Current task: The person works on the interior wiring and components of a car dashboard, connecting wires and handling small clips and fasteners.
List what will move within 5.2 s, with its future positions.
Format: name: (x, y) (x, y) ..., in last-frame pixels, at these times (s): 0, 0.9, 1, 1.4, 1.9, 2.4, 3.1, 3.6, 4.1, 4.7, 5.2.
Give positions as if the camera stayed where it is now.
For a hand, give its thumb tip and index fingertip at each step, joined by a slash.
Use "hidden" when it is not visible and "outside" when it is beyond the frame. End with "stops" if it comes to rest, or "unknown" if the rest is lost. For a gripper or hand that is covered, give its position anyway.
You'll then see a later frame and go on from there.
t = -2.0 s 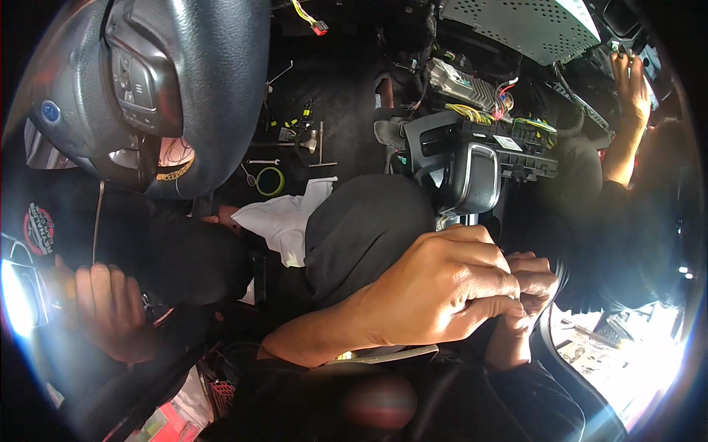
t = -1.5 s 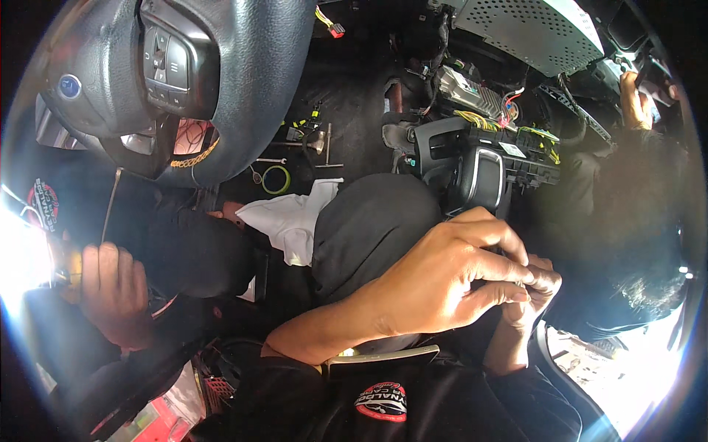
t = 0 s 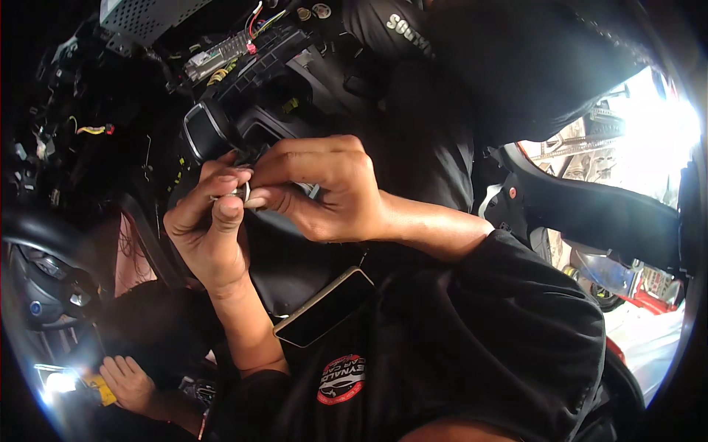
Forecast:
small metal bolt with washer: (243, 192) (250, 203) (247, 207) (251, 210) (246, 204) (274, 207) (277, 216) (284, 177) hidden hidden (298, 228)
left hand: (238, 210)/(234, 181) (262, 239)/(238, 201) (264, 245)/(238, 209) (260, 239)/(240, 211) (253, 234)/(236, 207) (284, 223)/(270, 202) (288, 226)/(275, 203) (281, 182)/(280, 156) (297, 200)/(289, 172) (319, 207)/(301, 188) (169, 229)/(162, 224)
right hand: (252, 201)/(252, 184) (266, 203)/(253, 193) (261, 202)/(251, 199) (262, 209)/(247, 208) (271, 193)/(250, 199) (288, 201)/(271, 211) (287, 212)/(271, 217) (292, 169)/(269, 172) (295, 178)/(285, 193) (316, 184)/(306, 192) (300, 249)/(295, 231)

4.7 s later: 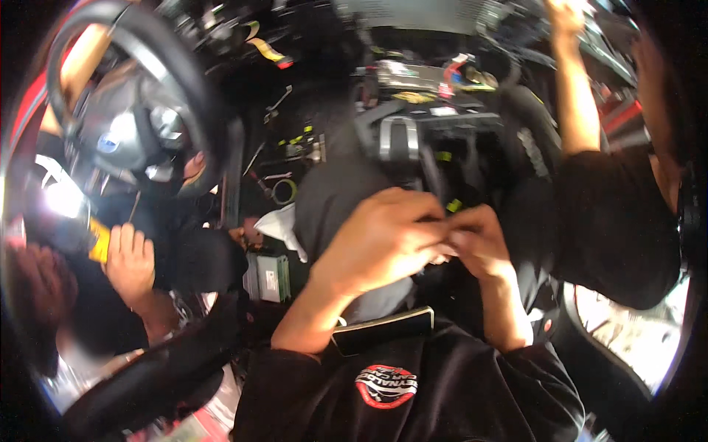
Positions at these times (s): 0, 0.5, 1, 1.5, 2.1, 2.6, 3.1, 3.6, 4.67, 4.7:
small metal bolt with washer: hidden (413, 260) (417, 258) (417, 255) (411, 251) (384, 225) (377, 214) (369, 203) (367, 215) (365, 214)
small silver wrench: (278, 176) hidden hidden hidden hidden (346, 308) (387, 237) (440, 234) (427, 217) (427, 217)
left hand: (443, 256)/(441, 234) (289, 186)/(282, 176) (288, 175)/(279, 176) (291, 176)/(287, 177) (286, 181)/(282, 179) (297, 263)/(336, 253) (395, 229)/(396, 221) (366, 214)/(361, 176) (370, 225)/(360, 185) (370, 223)/(359, 184)
right hand: (450, 238)/(434, 237) (408, 277)/(405, 260) (414, 276)/(409, 262) (410, 272)/(407, 261) (399, 262)/(393, 247) (403, 218)/(384, 208) (402, 206)/(388, 213) (414, 239)/(419, 213) (420, 235)/(420, 216) (419, 238)/(418, 219)

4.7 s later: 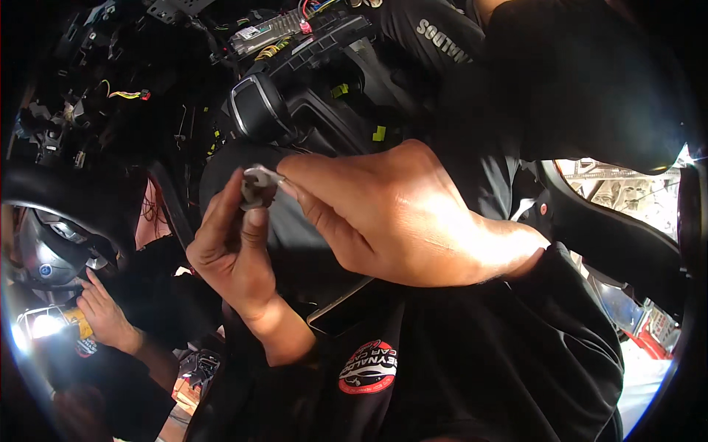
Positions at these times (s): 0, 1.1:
small metal bolt with washer: (253, 197) (213, 197)
left hand: (261, 205)/(234, 170) (195, 210)/(211, 169)
right hand: (314, 197)/(299, 176) (286, 196)/(275, 179)

